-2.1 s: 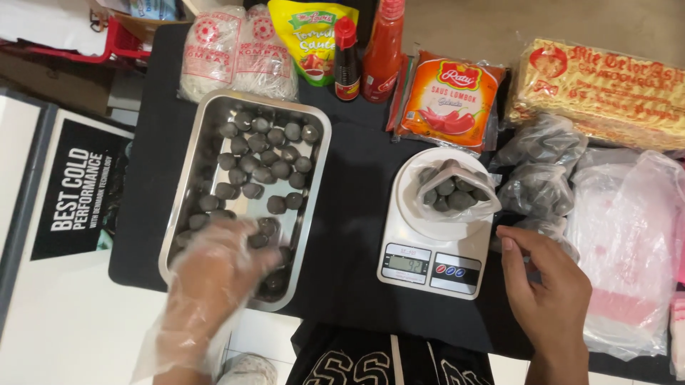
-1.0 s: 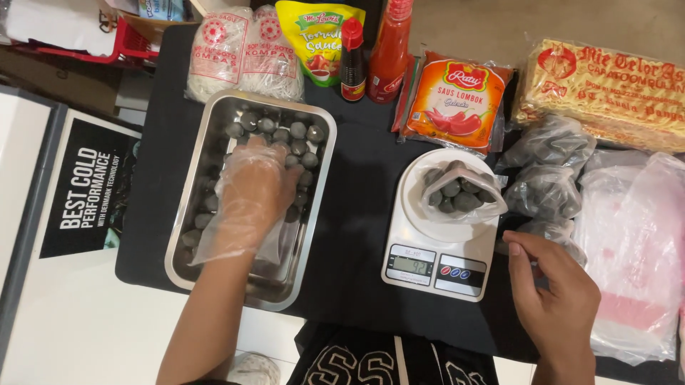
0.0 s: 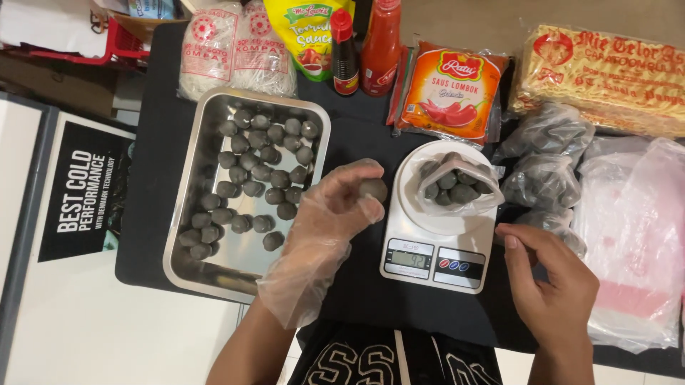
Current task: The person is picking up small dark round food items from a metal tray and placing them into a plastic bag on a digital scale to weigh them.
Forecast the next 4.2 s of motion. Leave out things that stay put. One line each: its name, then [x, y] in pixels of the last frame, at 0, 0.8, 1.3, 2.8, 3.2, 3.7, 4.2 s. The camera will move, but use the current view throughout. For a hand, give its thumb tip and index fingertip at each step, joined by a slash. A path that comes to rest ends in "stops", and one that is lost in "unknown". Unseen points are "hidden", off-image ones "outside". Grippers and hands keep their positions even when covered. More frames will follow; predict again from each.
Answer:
clear plastic bag of dark balls: [456, 184] [464, 186] [467, 186] [481, 187] [481, 187] [473, 190] [463, 189]
left hand: [380, 205]/[379, 174] [455, 207]/[453, 175] [456, 215]/[455, 157] [384, 192]/[376, 152] [394, 191]/[393, 160] [457, 205]/[449, 178] [419, 182]/[420, 178]
right hand: [514, 238]/[504, 230] [500, 197]/[508, 180] [498, 203]/[504, 175] [566, 232]/[573, 213] [558, 226]/[562, 206] [494, 211]/[496, 199] [484, 214]/[495, 195]

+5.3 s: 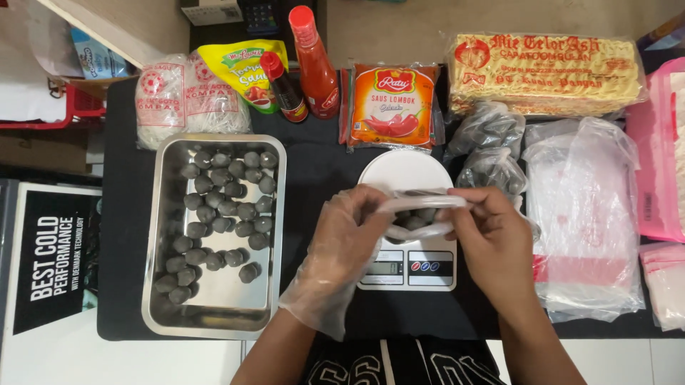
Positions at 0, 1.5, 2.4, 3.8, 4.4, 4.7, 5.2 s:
clear plastic bag of dark balls: [417, 212] [416, 189] [412, 201] [418, 218] [426, 171] [409, 174] [407, 186]
left hand: [389, 208]/[392, 210] [386, 205]/[375, 209] [372, 221]/[376, 210] [389, 254]/[385, 245] [377, 172]/[374, 192] [379, 224]/[375, 221] [384, 249]/[378, 244]
right hand: [454, 207]/[449, 193] [448, 190]/[466, 206] [452, 230]/[464, 233] [464, 245]/[464, 238] [472, 159]/[485, 175] [449, 206]/[467, 225] [451, 249]/[452, 241]

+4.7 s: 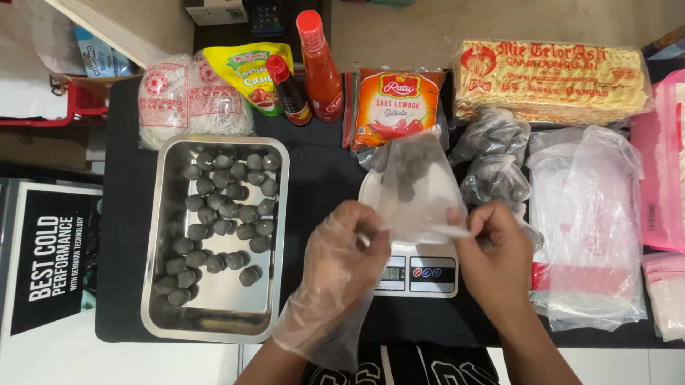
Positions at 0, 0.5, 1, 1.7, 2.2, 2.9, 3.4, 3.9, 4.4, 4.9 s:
clear plastic bag of dark balls: [414, 182] [412, 193] [412, 195] [411, 195] [411, 199] [412, 206] [416, 200] [412, 205] stops
left hand: [383, 231]/[378, 228] [387, 256]/[382, 252] [399, 265]/[391, 252] [397, 253]/[377, 233] [371, 258]/[374, 266] [382, 273]/[385, 270] [401, 221]/[392, 224] [397, 257]/[407, 247] [422, 274]/[426, 256] [400, 287]/[397, 269]
right hand: [453, 213]/[471, 233] [455, 257]/[456, 249] [459, 253]/[462, 258] [448, 255]/[461, 264] [460, 253]/[468, 258] [462, 253]/[476, 264] [477, 259]/[492, 269] [466, 265]/[483, 279] [461, 254]/[478, 270] [450, 273]/[462, 262]

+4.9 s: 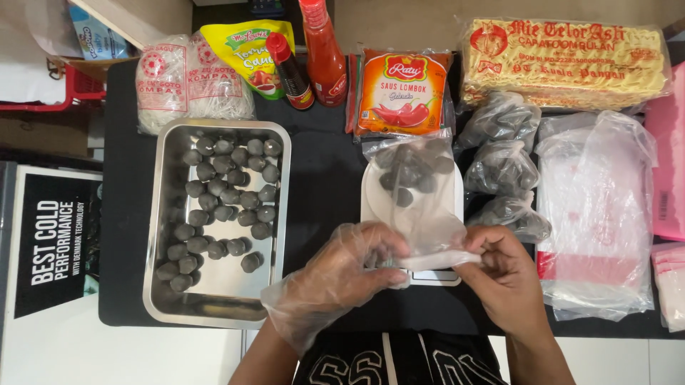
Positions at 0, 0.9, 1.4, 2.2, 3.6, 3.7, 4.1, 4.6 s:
left hand: [406, 275]/[403, 257] [364, 250]/[391, 226] [373, 232]/[389, 222] [401, 248]/[399, 241] [419, 275]/[405, 267] [415, 267]/[399, 264] [378, 257]/[367, 278] [377, 270]/[386, 267]
right hand: [457, 262]/[469, 251] [468, 266]/[485, 271] [480, 260]/[494, 267] [447, 267]/[473, 283] [455, 255]/[471, 264] [445, 266]/[465, 262] [445, 283]/[442, 277] [459, 263]/[463, 270]

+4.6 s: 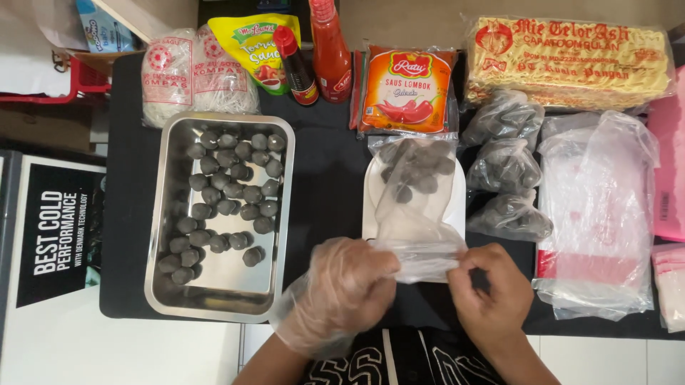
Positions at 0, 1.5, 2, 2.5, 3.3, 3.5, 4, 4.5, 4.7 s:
clear plastic bag of dark balls: [415, 199] [421, 207] [421, 212] [426, 216] [440, 230] [440, 221] [469, 184] [423, 198] [413, 207]
left hand: [380, 263]/[390, 259] [421, 290]/[417, 273] [390, 287]/[380, 277] [383, 313]/[391, 315] [406, 223]/[405, 198] [420, 221]/[399, 218] [442, 164]/[451, 136] [460, 311]/[419, 245] [413, 294]/[429, 272]
right hand: [462, 260]/[465, 267] [451, 303]/[468, 331] [462, 291]/[483, 318] [485, 288]/[498, 275] [523, 358]/[556, 326] [515, 283]/[524, 272] [579, 232]/[589, 252] [493, 299]/[491, 282] [462, 316]/[472, 317]

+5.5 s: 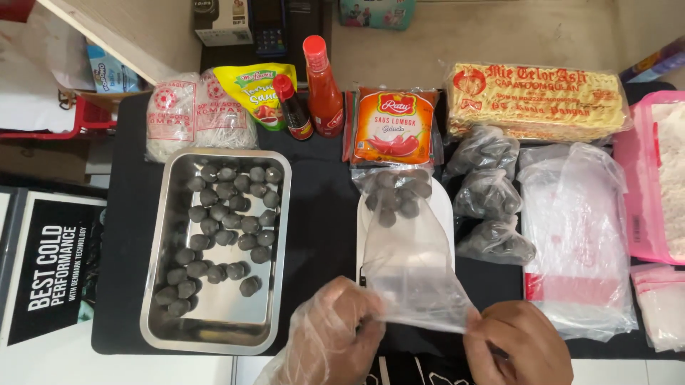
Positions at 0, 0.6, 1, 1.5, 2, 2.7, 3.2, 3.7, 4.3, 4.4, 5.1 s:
clear plastic bag of dark balls: [405, 235] [405, 244] [400, 238] [413, 244] [420, 257] [446, 255] [474, 234] [429, 194] [443, 172] [436, 176] [414, 221]
left hand: [370, 317]/[380, 310] [389, 326]/[391, 318] [337, 297]/[327, 282] [384, 303]/[369, 248] [398, 227]/[405, 225] [432, 284]/[450, 242] [445, 270]/[452, 212] [407, 183]/[420, 190] [420, 255]/[415, 207] [422, 254]/[417, 213] [431, 244]/[441, 237]
right hand: [468, 313]/[472, 325] [445, 330]/[434, 301] [458, 267]/[424, 245] [431, 285]/[409, 261] [453, 375]/[433, 348] [505, 264]/[477, 251] [525, 231]/[514, 222] [406, 252]/[392, 235] [414, 253]/[415, 206] [416, 244]/[412, 213] [439, 224]/[408, 200]

